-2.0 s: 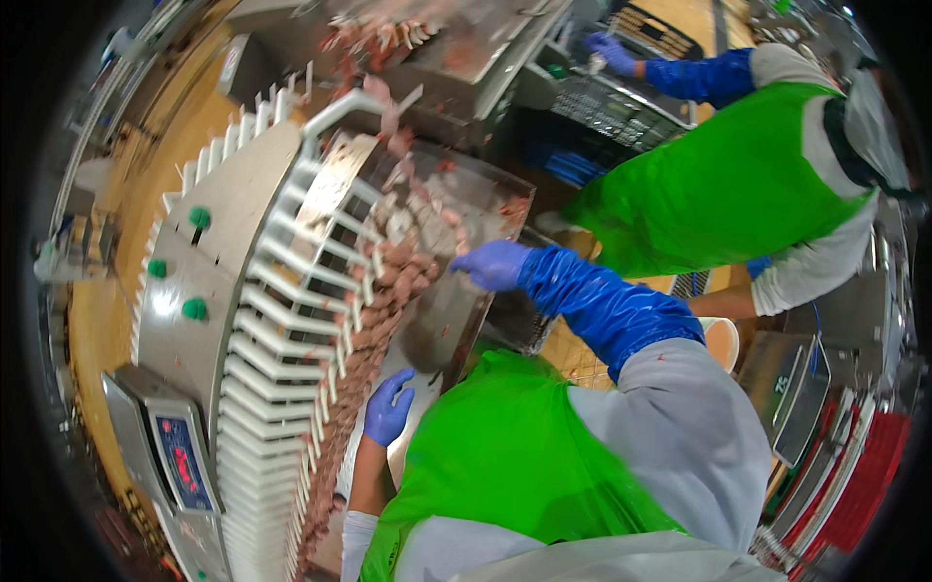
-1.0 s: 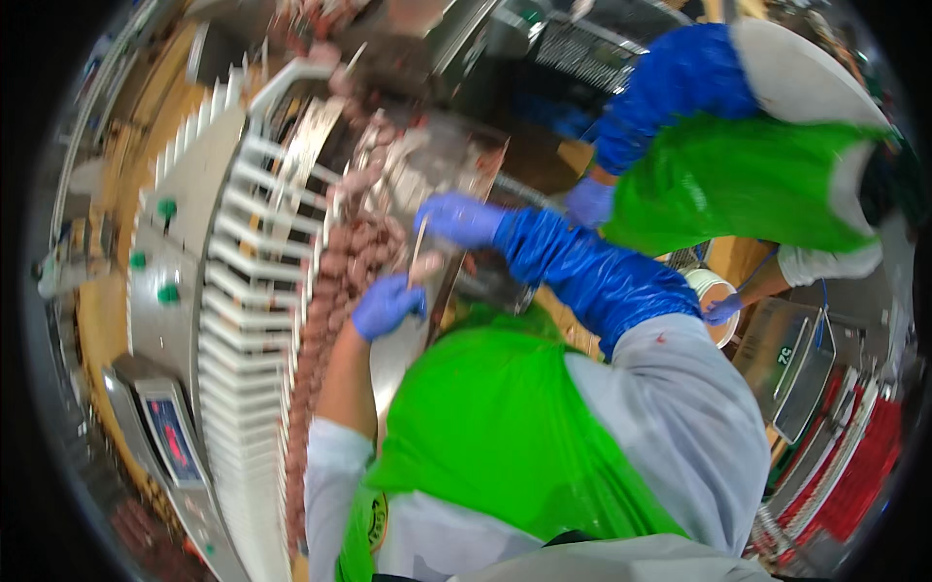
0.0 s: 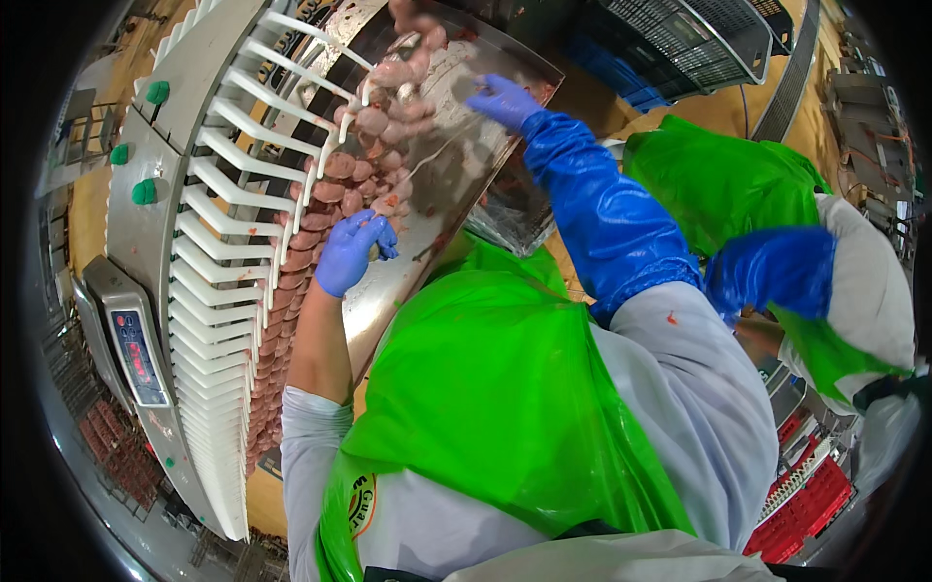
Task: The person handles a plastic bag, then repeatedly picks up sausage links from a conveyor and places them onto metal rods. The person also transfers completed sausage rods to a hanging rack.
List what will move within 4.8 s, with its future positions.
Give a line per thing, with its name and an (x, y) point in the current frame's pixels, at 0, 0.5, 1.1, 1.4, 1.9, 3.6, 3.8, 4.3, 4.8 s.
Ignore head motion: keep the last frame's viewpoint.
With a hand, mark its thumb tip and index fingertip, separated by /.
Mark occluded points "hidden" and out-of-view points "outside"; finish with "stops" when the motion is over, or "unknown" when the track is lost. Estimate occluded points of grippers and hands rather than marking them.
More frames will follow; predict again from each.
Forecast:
string of pink sausage links: (361, 175) (362, 169) (367, 168) (355, 169) (368, 160) (399, 148) (399, 141) (372, 167) (367, 195)
left hand: (382, 221)/(390, 237) (427, 184)/(418, 193) (420, 188)/(419, 206) (389, 195)/(394, 216) (430, 168)/(424, 146) (395, 177)/(388, 175) (415, 187)/(394, 182) (405, 220)/(408, 219) (402, 273)/(397, 260)
right hand: (469, 102)/(473, 84) (434, 181)/(431, 176) (449, 123)/(448, 117) (488, 107)/(487, 86) (417, 192)/(408, 181) (393, 161)/(380, 159) (427, 150)/(428, 151) (386, 168)/(373, 174) (350, 178)/(343, 209)

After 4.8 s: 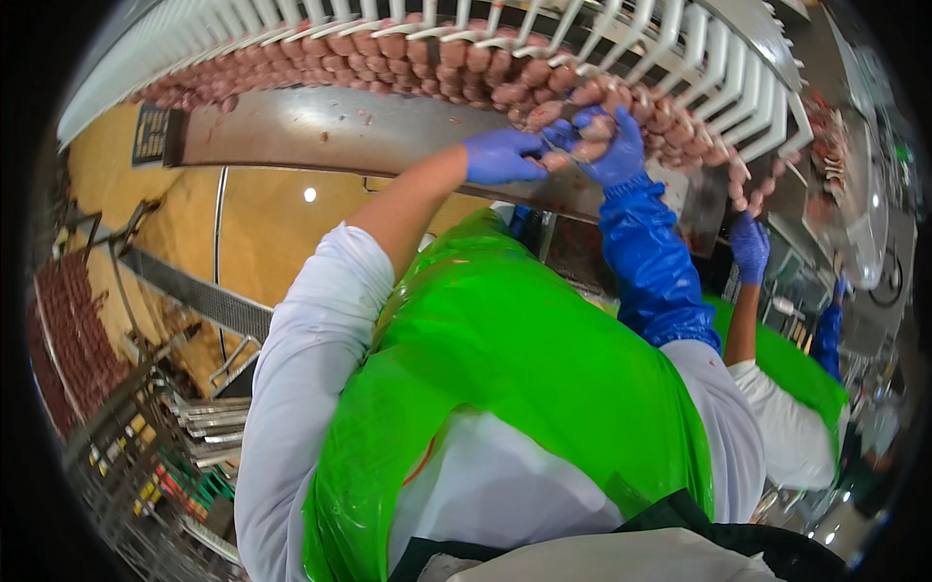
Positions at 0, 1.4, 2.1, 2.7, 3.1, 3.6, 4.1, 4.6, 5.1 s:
string of pink sausage links: (565, 116) (505, 107) (496, 93) (496, 93) (496, 93) (496, 93) (496, 93) (519, 90) (551, 92)
left hand: (540, 175)/(540, 165) (521, 108)/(528, 114) (508, 102)/(514, 101) (417, 134)/(419, 131) (391, 138)/(390, 137) (424, 134)/(426, 128) (399, 153)/(399, 145) (399, 134)/(405, 126) (545, 147)/(562, 136)
right hand: (619, 111)/(583, 106) (546, 150)/(545, 137) (561, 144)/(567, 126) (665, 165)/(669, 165) (651, 144)/(662, 137) (702, 152)/(696, 136) (683, 191)/(673, 180) (631, 142)/(634, 130) (654, 142)/(643, 138)

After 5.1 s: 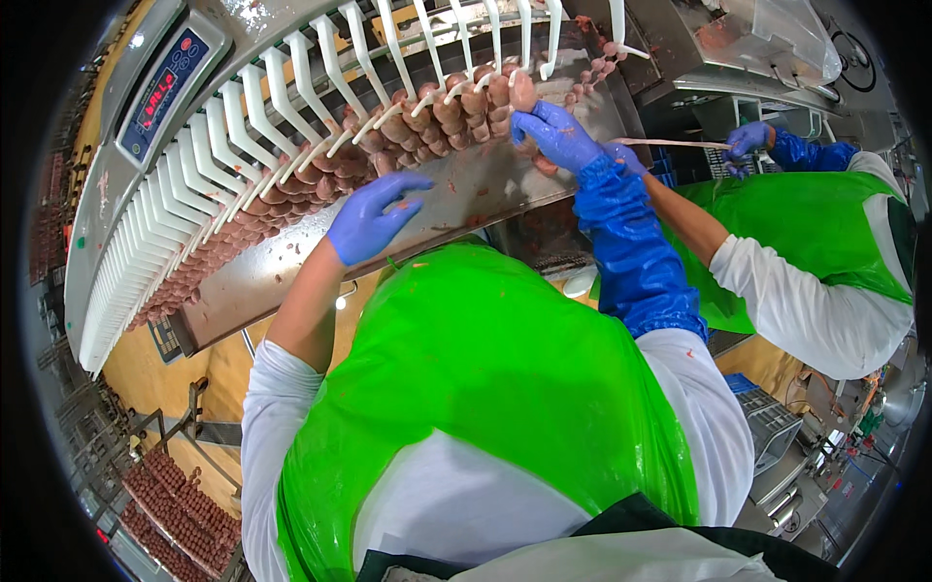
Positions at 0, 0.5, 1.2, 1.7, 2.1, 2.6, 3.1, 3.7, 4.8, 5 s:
string of pink sausage links: (430, 128) (434, 126) (436, 125) (434, 130) (433, 134) (417, 146) (425, 117) (345, 160) (173, 309) (173, 309)
left hand: (415, 207)/(426, 184) (524, 184)/(520, 194) (457, 210)/(447, 225) (477, 220)/(493, 188) (459, 205)/(460, 216) (413, 162)/(436, 150) (471, 142)/(464, 149) (489, 182)/(474, 157) (316, 437)/(313, 433) (335, 469)/(335, 466)
right hand: (515, 121)/(509, 122) (535, 189)/(538, 182) (550, 152)/(556, 145) (505, 211)/(496, 210) (505, 172)/(506, 168) (507, 148)/(499, 137) (477, 120)/(470, 110) (497, 149)/(488, 131) (434, 161)/(439, 157) (363, 212)/(368, 202)

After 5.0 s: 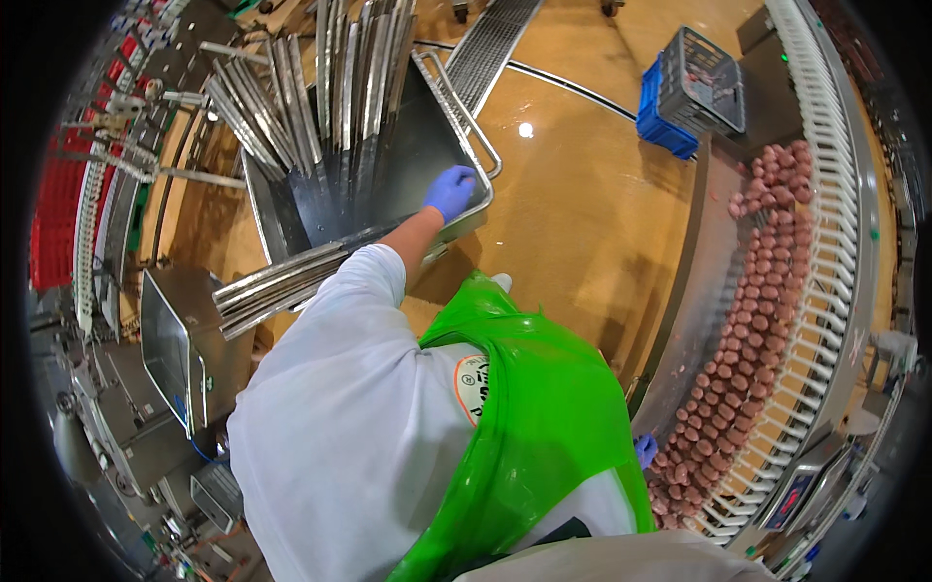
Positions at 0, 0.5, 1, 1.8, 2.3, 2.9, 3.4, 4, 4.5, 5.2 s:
long metal rod: (338, 255) (359, 235) (352, 78) (372, 65) (734, 3) (878, 151) (833, 92) (789, 65) (785, 47) (791, 59)
left hand: (471, 181)/(471, 174) (397, 240)/(396, 239) (369, 97)/(376, 95) (378, 102)/(377, 104) (680, 1)/outside (671, 28)/(671, 24) (723, 6)/(726, 13) outside/(725, 0) outside (749, 26)/(750, 32)
right hand: (647, 438)/(646, 436) (681, 326)/(681, 325) (663, 288)/(664, 287) (667, 270)/(670, 270) (710, 31)/(697, 33) (868, 188)/(858, 164) (818, 186)/(814, 171) (764, 156)/(758, 151) (769, 130)/(768, 124) (778, 157)/(776, 152)

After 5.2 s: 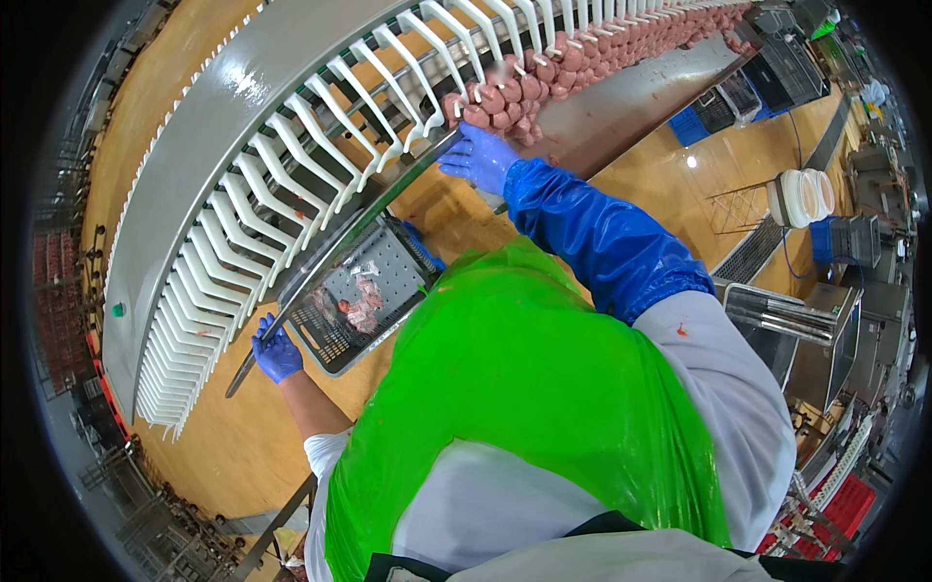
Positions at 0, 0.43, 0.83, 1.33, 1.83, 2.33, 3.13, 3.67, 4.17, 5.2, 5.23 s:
string of pink sausage links: (575, 61) (575, 61) (575, 61) (575, 61) (575, 61) (575, 61) (575, 61) (575, 61) (575, 61) (555, 90) (560, 88)
long metal rod: (342, 237) (346, 220) (355, 205) (365, 213) (401, 175) (458, 125) (515, 87) (515, 82) (550, 66) (620, 43) (621, 44)
left hand: (251, 340)/(259, 330) (255, 301)/(263, 289) (257, 299)/(262, 282) (267, 320)/(277, 301) (304, 255)/(316, 242) (308, 239)/(317, 224) (336, 214)/(342, 202) (357, 199)/(358, 191) (403, 142)/(412, 131) (423, 178)/(411, 171) (432, 182)/(415, 176)
right hand: (462, 127)/(448, 135) (450, 134)/(436, 140) (460, 122)/(445, 126) (466, 123)/(444, 133) (538, 135)/(520, 135) (659, 102)/(650, 95) (634, 26)/(617, 21) (616, 30)/(601, 22) (647, 18)/(638, 11) (715, 14)/(705, 7) (722, 16)/(711, 8)

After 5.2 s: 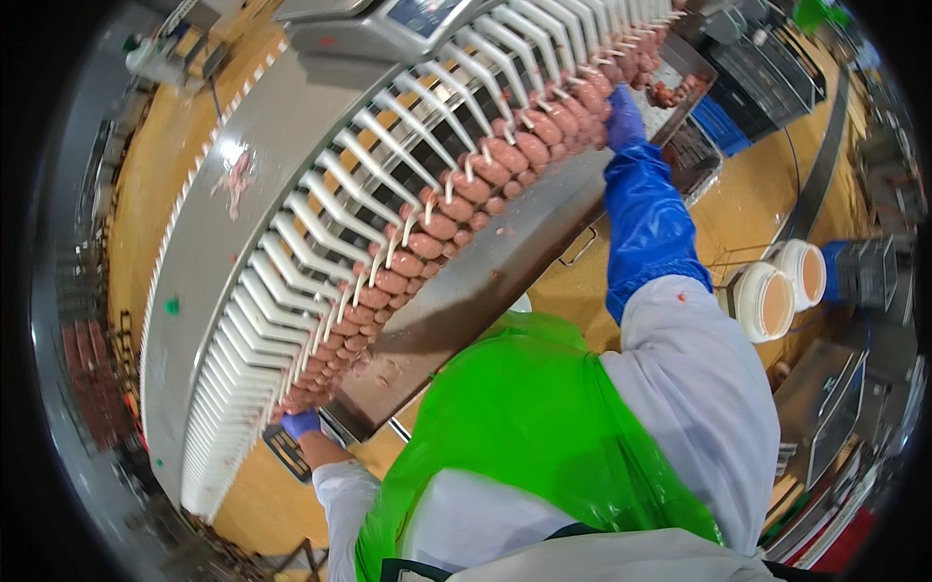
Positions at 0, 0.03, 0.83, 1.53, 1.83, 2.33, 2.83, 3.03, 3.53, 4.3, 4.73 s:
string of pink sausage links: (444, 226) (451, 220) (376, 277) (438, 316) (443, 286) (458, 231) (482, 201) (498, 183) (549, 166) (426, 396) (421, 535)
long metal rod: (430, 233) (435, 230) (335, 302) (405, 349) (422, 304) (455, 220) (483, 182) (501, 165) (550, 150) (402, 489) outside
left hand: (291, 392)/(287, 381) (304, 387)/(295, 379) (244, 415)/(242, 409) (289, 465)/(294, 460) (287, 448)/(291, 439) (290, 406)/(297, 393) (307, 351)/(315, 335) (317, 328)/(326, 311) (335, 348)/(343, 333) (370, 567)/(367, 561) outside
right hand: (620, 87)/(604, 78) (634, 87)/(614, 78) (510, 66)/(503, 63) (601, 145)/(584, 139) (571, 138)/(554, 142) (566, 105)/(554, 112) (599, 82)/(585, 81) (620, 74)/(606, 72) (677, 53)/(656, 39) (601, 24)/outside (271, 476)/(271, 477)

